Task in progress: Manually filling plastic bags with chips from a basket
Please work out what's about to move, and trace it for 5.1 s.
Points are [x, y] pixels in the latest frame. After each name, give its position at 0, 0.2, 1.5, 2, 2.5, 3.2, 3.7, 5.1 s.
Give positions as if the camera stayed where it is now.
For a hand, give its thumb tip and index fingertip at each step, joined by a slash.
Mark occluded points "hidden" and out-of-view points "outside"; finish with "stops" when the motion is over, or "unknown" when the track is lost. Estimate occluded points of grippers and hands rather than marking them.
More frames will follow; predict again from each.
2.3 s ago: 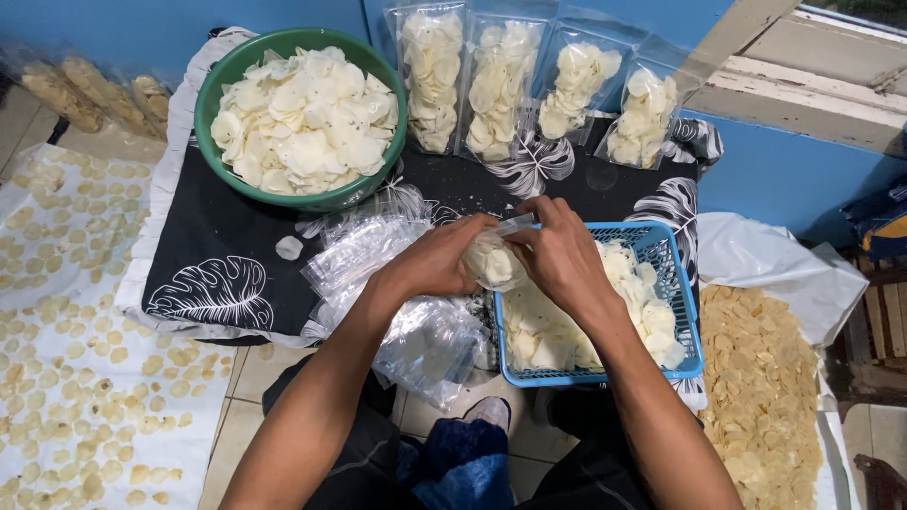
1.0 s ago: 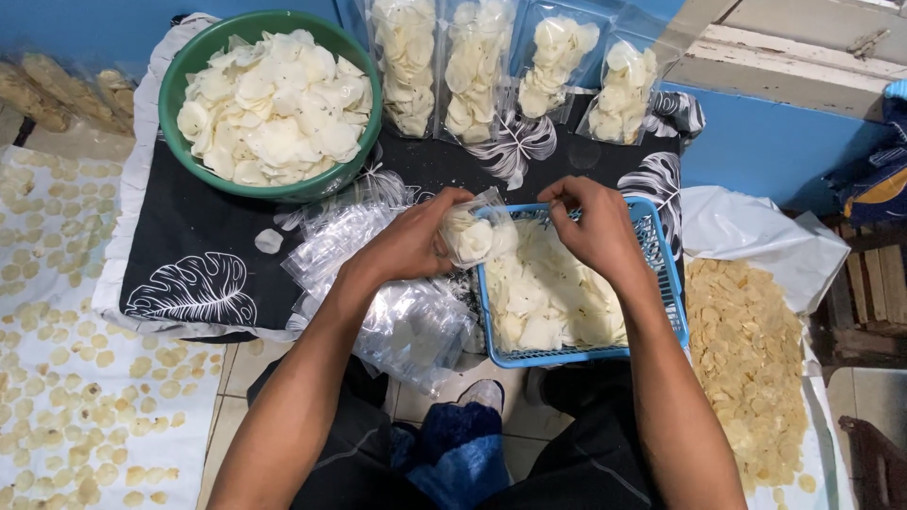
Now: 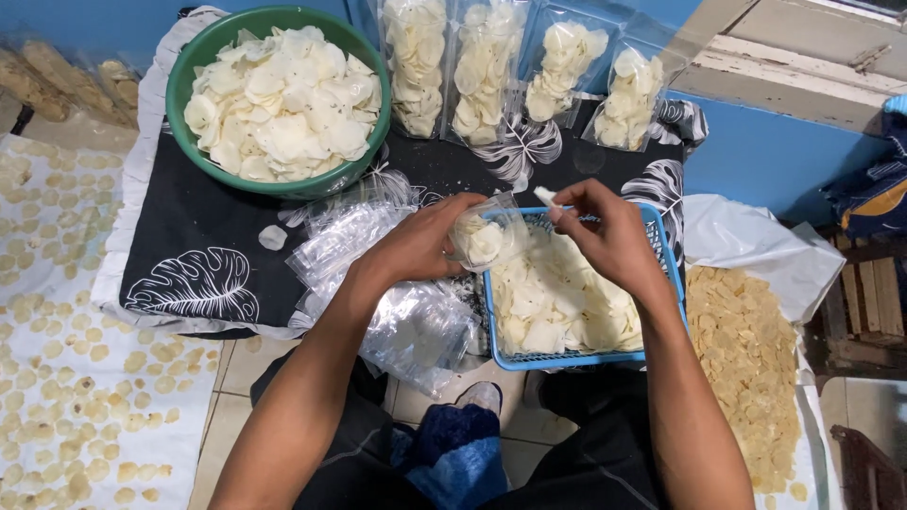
thin white chip: [546, 197] [542, 202] [503, 212] hidden hidden hidden hidden hidden
thin white chip: hidden hidden hidden hidden [541, 187] [492, 248] hidden hidden
right hand: [561, 215]/[560, 207] [551, 214]/[551, 212] [509, 236]/[504, 224] [527, 258]/[520, 238] [555, 193]/[556, 183] [491, 253]/[488, 247] [477, 248]/[488, 253] [510, 251]/[511, 241]

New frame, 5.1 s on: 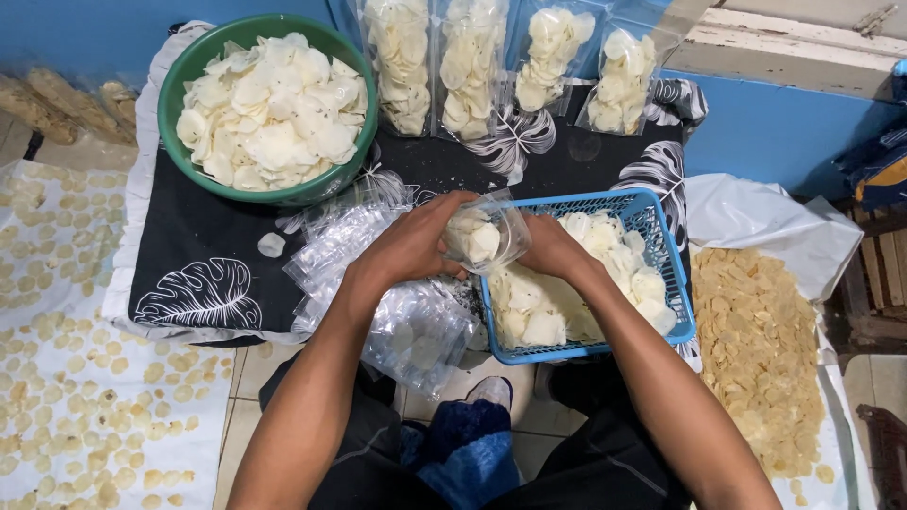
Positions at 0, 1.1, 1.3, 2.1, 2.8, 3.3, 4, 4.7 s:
thin white chip: hidden hidden hidden hidden [541, 233] [537, 211] [505, 228] hidden
right hand: [508, 245]/[509, 234] [495, 257]/[486, 248] [489, 261]/[475, 256] [554, 206]/[540, 201] [559, 232]/[558, 227] [554, 216]/[548, 184] [532, 243]/[526, 226] [484, 252]/[488, 260]

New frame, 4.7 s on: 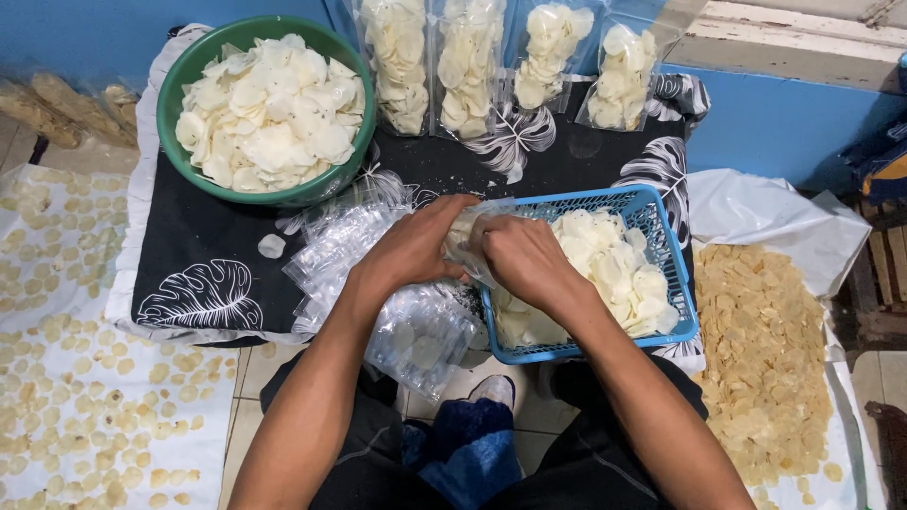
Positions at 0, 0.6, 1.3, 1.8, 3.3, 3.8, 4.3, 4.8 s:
thin white chip: hidden hidden hidden hidden hidden [536, 233] [528, 226] [517, 215]
right hand: [483, 249]/[487, 257] [532, 252]/[537, 245] [537, 235]/[531, 221] [475, 248]/[471, 244] [546, 245]/[543, 232] [544, 235]/[539, 229] [537, 249]/[536, 244] [536, 216]/[530, 203]

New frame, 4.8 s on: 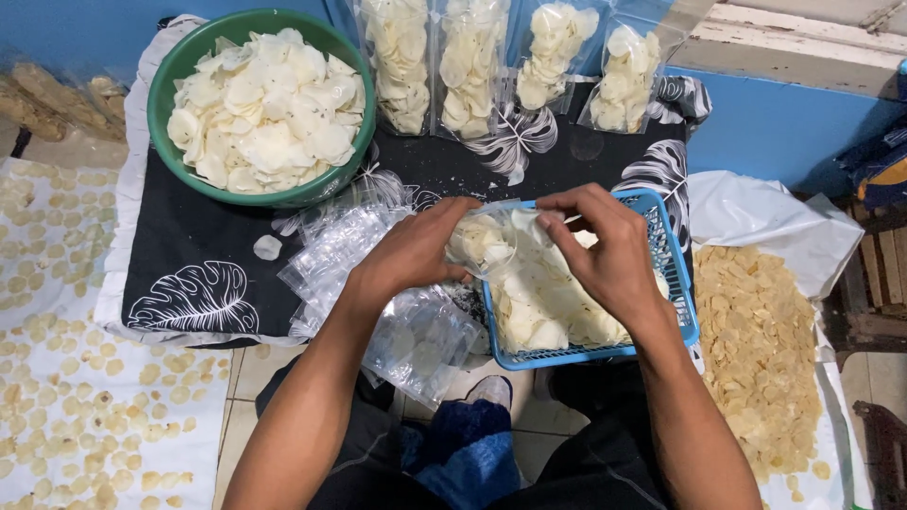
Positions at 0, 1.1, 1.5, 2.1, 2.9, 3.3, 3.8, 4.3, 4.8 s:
clear plastic bag of chips: [480, 241] [481, 242] [491, 239] [485, 231] [483, 229] [485, 230] [481, 227] stops
thin white chip: hidden hidden hidden hidden hidden hidden [532, 218] [503, 221] hidden
left hand: [463, 284]/[479, 208] [470, 282]/[487, 206] [462, 280]/[481, 201] [471, 267]/[482, 189] [466, 265]/[474, 195] [469, 264]/[474, 193] [467, 264]/[474, 193] [469, 267]/[465, 173] [470, 268]/[475, 183]
right hand: [545, 219]/[540, 206] [515, 236]/[508, 247] [549, 234]/[530, 222] [510, 217]/[503, 202] [540, 249]/[539, 246] [515, 242]/[512, 235] [540, 229]/[540, 216] [502, 230]/[508, 212] [481, 231]/[495, 223]

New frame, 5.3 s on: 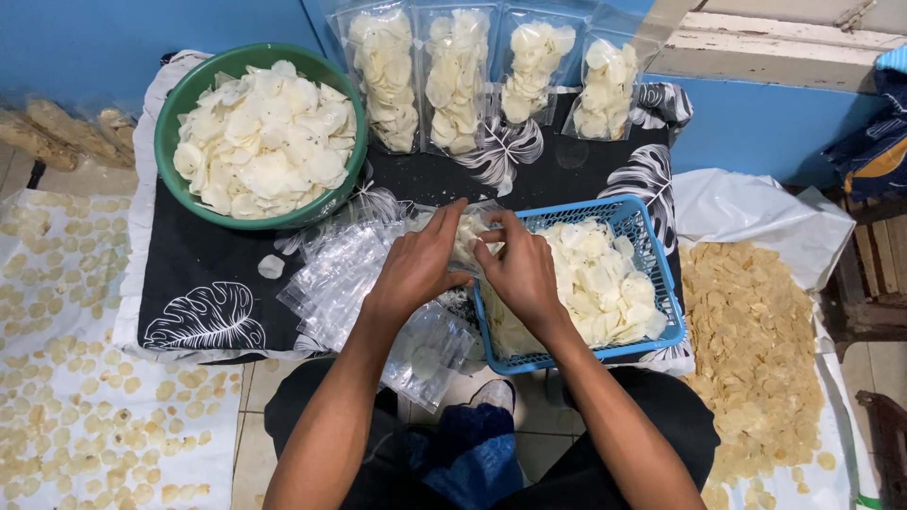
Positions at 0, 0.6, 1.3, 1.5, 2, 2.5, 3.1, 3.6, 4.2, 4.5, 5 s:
clear plastic bag of chips: [469, 235] [467, 235] [470, 233] [469, 232] [468, 234] [469, 235] [471, 239] [469, 252] stops
thin white chip: hidden hidden hidden hidden hidden hidden hidden hidden [533, 252] [506, 258] [470, 247]
left hand: [461, 279]/[463, 204] [460, 277]/[464, 206] [464, 276]/[467, 206] [464, 276]/[467, 206] [463, 274]/[468, 201] [465, 275]/[470, 192] [472, 280]/[454, 189] [462, 287]/[451, 227] [466, 291]/[461, 231] [467, 292]/[460, 231] [477, 295]/[461, 231]
right hand: [484, 248]/[487, 224] [467, 237]/[479, 245] [475, 242]/[483, 224] [475, 240]/[483, 221] [467, 239]/[486, 231] [484, 247]/[475, 247] [523, 266]/[497, 259] [561, 277]/[562, 272] [560, 251]/[550, 241] [535, 261]/[530, 247] [490, 260]/[482, 247]

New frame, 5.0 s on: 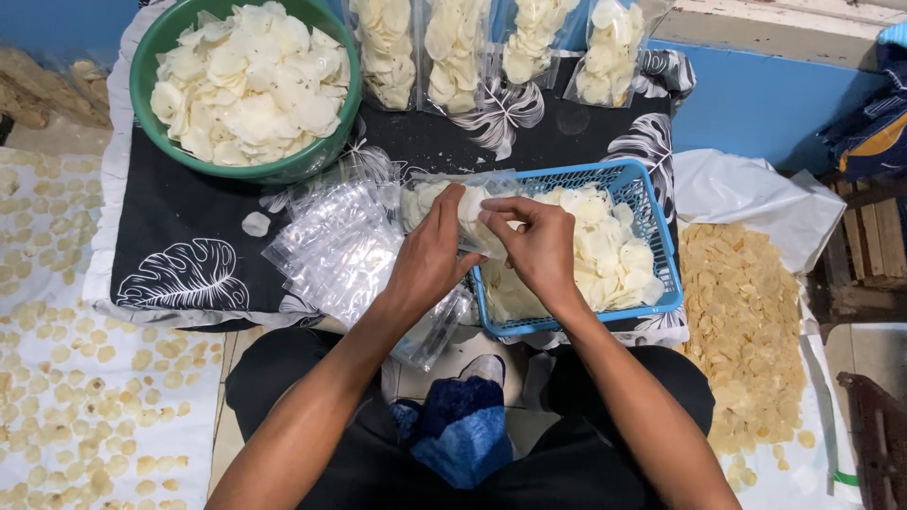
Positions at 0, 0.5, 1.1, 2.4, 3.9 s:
clear plastic bag of chips: [463, 213] [449, 206] [474, 190] [473, 224] [470, 223]
left hand: [476, 258]/[462, 189] [472, 254]/[464, 187] [475, 228]/[458, 166] [454, 256]/[458, 196] [458, 258]/[463, 195]
right hand: [491, 218]/[484, 206] [481, 219]/[472, 217] [562, 168]/[538, 150] [528, 192]/[526, 189] [552, 229]/[555, 223]

